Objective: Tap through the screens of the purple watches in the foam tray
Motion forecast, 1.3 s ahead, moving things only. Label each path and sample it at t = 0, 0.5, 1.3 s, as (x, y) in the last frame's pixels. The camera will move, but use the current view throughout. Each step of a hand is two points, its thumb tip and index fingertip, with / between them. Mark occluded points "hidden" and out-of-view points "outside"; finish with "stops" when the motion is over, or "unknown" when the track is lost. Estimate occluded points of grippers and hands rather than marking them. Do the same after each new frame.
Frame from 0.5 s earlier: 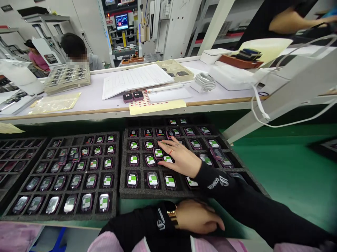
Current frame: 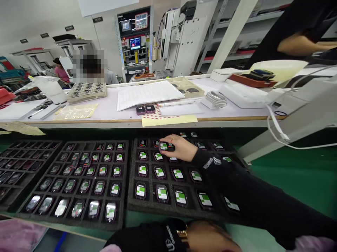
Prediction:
purple smartwatch with green and white screen: (164, 146) (155, 133) (156, 132)
right hand: (161, 151)/(158, 142) (154, 135)/(154, 131) (188, 147)/(184, 132)

